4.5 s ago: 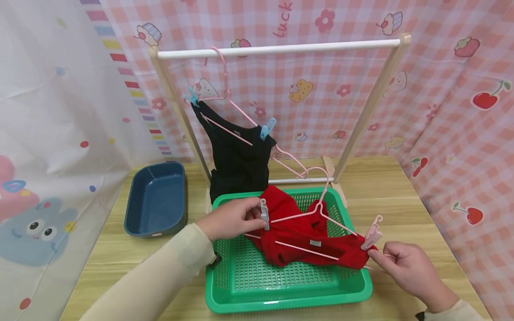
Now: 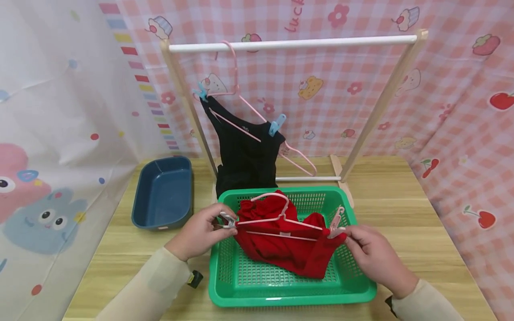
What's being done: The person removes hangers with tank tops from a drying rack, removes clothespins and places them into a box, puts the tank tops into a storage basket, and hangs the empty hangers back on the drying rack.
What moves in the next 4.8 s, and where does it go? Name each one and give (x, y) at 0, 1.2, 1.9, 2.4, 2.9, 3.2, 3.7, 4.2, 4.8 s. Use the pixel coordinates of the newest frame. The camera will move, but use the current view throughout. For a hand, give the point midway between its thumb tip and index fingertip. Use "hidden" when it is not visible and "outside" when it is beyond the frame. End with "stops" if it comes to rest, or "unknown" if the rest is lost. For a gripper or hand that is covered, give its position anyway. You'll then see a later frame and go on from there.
gray clothespin: (229, 220) (201, 199) (170, 193) (170, 197) (168, 202) (168, 204) (174, 208) (176, 210) hidden
left hand: (237, 223) (211, 203) (178, 193) (176, 197) (172, 203) (172, 205) (174, 209) (175, 207) (203, 216)

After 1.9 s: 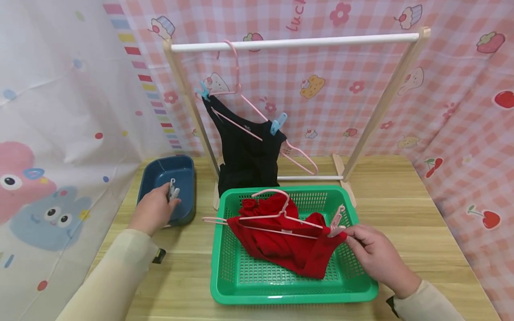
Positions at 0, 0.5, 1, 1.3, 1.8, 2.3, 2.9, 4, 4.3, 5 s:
red tank top: (284, 241) (284, 240) (284, 241) (284, 241) (284, 241) (284, 240) (283, 239) (263, 222) (259, 222) (301, 260)
pink hanger: (283, 222) (283, 222) (283, 223) (282, 222) (282, 222) (282, 221) (278, 225) (272, 211) stops
gray clothespin: (173, 192) (172, 196) (171, 201) (171, 202) (176, 207) (178, 208) hidden (178, 212) stops
pink clothespin: (337, 223) (337, 224) (336, 224) (337, 224) (337, 222) (336, 222) (327, 223) (327, 204) (326, 209) (323, 220)
left hand: (181, 192) (178, 196) (175, 202) (175, 203) (177, 207) (178, 206) (205, 214) (327, 230) (331, 225) (320, 213)

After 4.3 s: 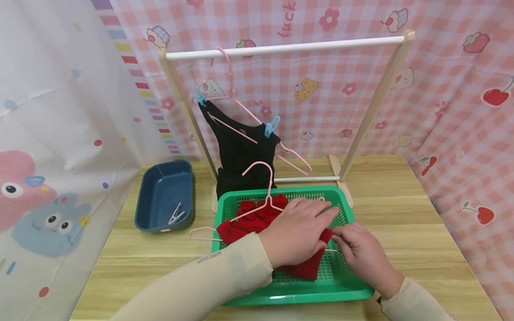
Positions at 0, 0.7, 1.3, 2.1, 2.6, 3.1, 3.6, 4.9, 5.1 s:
red tank top: (257, 223) (299, 260) (301, 265) (303, 266) (301, 265) (301, 262) (298, 254) (279, 244) (279, 244)
pink clothespin: (322, 209) (319, 219) (326, 231) (326, 235) (324, 231) (317, 227) (299, 227) (241, 213) (230, 208)
left hand: (327, 225) (316, 212) (325, 231) (323, 237) (324, 235) (319, 227) (303, 228) (246, 216) (236, 211)

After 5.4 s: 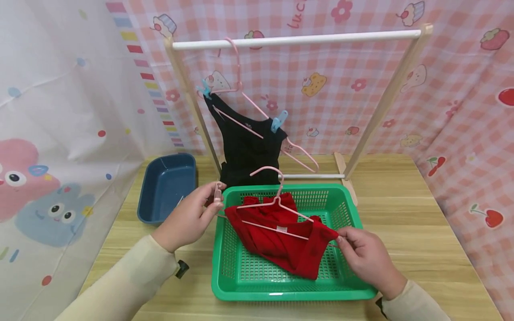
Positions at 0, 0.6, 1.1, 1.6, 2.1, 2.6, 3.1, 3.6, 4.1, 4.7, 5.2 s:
pink clothespin: (218, 193) (184, 179) (175, 182) (173, 189) (174, 193) (173, 195) stops
left hand: (225, 197) (193, 178) (183, 187) (182, 195) (181, 196) (178, 196) (176, 199) (176, 199) (176, 199) (176, 198) (175, 191)

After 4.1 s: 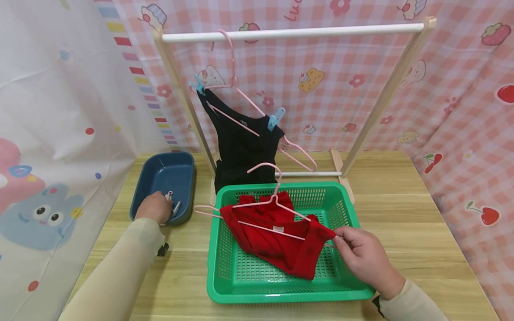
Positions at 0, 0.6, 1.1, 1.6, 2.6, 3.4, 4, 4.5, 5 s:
pink hanger: (273, 213) (273, 213) (273, 212) (273, 212) (273, 212) (273, 212) (275, 213) (285, 213) (294, 214)
left hand: (170, 199) (170, 197) (168, 190) (182, 182) (223, 194) (237, 207) (235, 206) stops
right hand: (328, 236) (328, 236) (327, 235) (326, 235) (328, 236) (327, 236) (330, 235) (341, 235) (350, 234)

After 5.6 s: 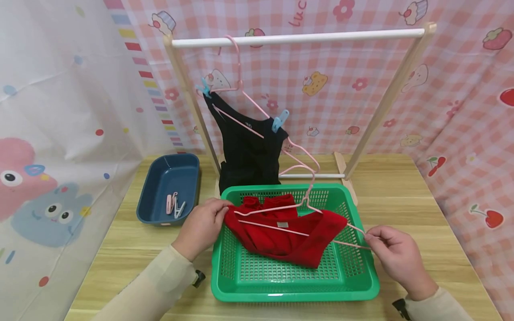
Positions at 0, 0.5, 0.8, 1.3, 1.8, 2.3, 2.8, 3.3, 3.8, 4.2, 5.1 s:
pink hanger: (304, 216) (307, 215) (308, 214) (315, 211) (316, 212) (322, 212) (311, 217) (320, 215) (319, 216) (298, 220) (292, 220)
left hand: (232, 206) (228, 204) (228, 203) (228, 203) (235, 202) (234, 199) (244, 212) (238, 211) (245, 214) (247, 223) (241, 222)
right hand: (359, 234) (363, 234) (365, 234) (368, 232) (368, 232) (372, 233) (367, 233) (374, 231) (373, 232) (359, 230) (331, 222)

